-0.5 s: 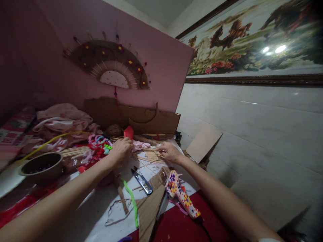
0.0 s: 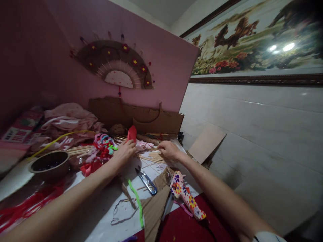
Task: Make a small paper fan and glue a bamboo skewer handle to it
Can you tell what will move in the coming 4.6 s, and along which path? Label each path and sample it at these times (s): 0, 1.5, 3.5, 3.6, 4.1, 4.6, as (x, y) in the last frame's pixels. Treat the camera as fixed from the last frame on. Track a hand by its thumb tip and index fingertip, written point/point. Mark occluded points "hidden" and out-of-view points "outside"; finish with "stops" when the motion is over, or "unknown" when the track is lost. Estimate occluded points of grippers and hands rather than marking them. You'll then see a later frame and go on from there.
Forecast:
bundle of bamboo skewers: hidden (158, 136) hidden (157, 134) (154, 136) (164, 133)
red paper sheet: (132, 133) hidden (138, 138) stops
right hand: (161, 150)/(157, 150) (169, 142)/(169, 141) unknown

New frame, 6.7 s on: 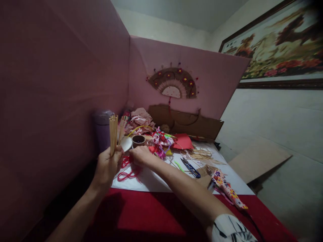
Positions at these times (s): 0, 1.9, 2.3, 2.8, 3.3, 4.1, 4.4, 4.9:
bundle of bamboo skewers: (115, 136) (136, 159) (140, 157) (134, 152) (137, 171) (133, 165) (133, 168) (129, 167)
red ribbon: (128, 169) (203, 136) (206, 139) (206, 142) stops
left hand: (125, 147)/(122, 154) (121, 174)/(126, 168) (125, 169)/(129, 168) (121, 163)/(122, 164) (134, 174)/(132, 176) (138, 162)/(131, 161) (146, 161)/(138, 161) (151, 148)/(148, 151)
right hand: (132, 159)/(131, 157) (208, 132)/(206, 129) (211, 137)/(210, 133) (210, 126)/(210, 128) (184, 147)/(181, 153) (192, 151)/(189, 156) (189, 155)/(185, 155) (197, 144)/(194, 146)

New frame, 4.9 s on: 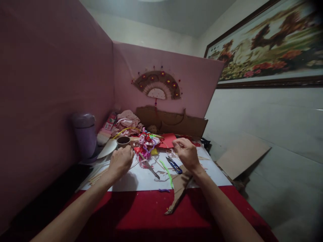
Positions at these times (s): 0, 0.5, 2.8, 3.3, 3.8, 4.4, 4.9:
tangle of colorful pipe cleaners: (146, 145) (147, 143) (142, 144) (145, 142) (137, 123) (134, 110) (134, 113)
left hand: (132, 149)/(131, 153) (137, 144)/(140, 139) (140, 133)/(140, 132) unknown
right hand: (174, 142)/(173, 145) (162, 144)/(161, 147) (137, 124)/(138, 130) (142, 132)/(141, 133) (155, 118)/(152, 123) (153, 142)/(152, 139) (152, 143)/(152, 143)

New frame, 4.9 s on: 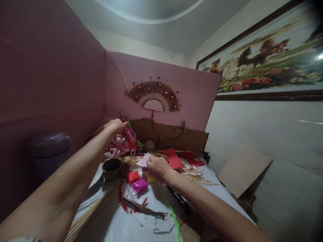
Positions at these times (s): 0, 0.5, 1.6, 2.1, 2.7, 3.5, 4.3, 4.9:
small semicircular cardboard fan with pink trim: (145, 161) (163, 146) (148, 222) (155, 214) (153, 205) (149, 206) (149, 205) (150, 209)
right hand: (150, 167)/(149, 166) (172, 145)/(171, 151) (160, 199)/(166, 211) (160, 200)/(165, 212) (159, 197)/(162, 206) (159, 197)/(161, 209) (162, 195)/(164, 204) (164, 192)/(164, 205)

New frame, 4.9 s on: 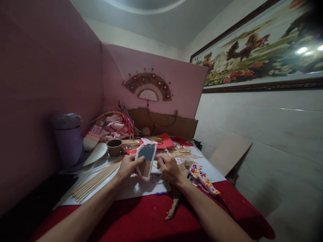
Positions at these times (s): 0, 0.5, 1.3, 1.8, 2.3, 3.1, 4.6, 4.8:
small semicircular cardboard fan with pink trim: (146, 160) (151, 167) (154, 162) (159, 155) (159, 155) (159, 155) (160, 151) (160, 151)
left hand: (147, 157)/(145, 160) (151, 163)/(150, 166) (149, 160)/(146, 168) (147, 157)/(148, 162) (149, 161)/(148, 165) (150, 159)/(148, 165) (148, 159)/(152, 165) (149, 159)/(152, 166)
right hand: (157, 156)/(157, 166) (164, 148)/(164, 158) (166, 147)/(167, 155) (170, 145)/(171, 153) (170, 145)/(171, 153) (172, 145)/(170, 152) (159, 154)/(159, 157) (159, 154)/(158, 157)

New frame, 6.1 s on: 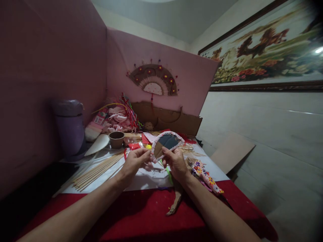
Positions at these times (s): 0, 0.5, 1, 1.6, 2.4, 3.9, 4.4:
small semicircular cardboard fan with pink trim: (167, 144) (166, 145) (167, 143) (166, 145) (155, 137) (178, 156) (189, 152)
floral-patterned glue gun: (206, 177) (206, 177) (206, 177) (206, 177) (205, 174) (207, 172) (209, 171)
left hand: (153, 152)/(154, 156) (154, 153)/(153, 161) (155, 155)/(152, 161) (155, 152)/(155, 157) (146, 149)/(146, 150) (171, 160)/(168, 162) (190, 161)/(187, 159)
right hand: (163, 148)/(164, 154) (161, 149)/(160, 154) (160, 149)/(160, 154) (162, 149)/(164, 156) (202, 174)/(202, 167) (204, 173)/(201, 169) (205, 174)/(201, 169)

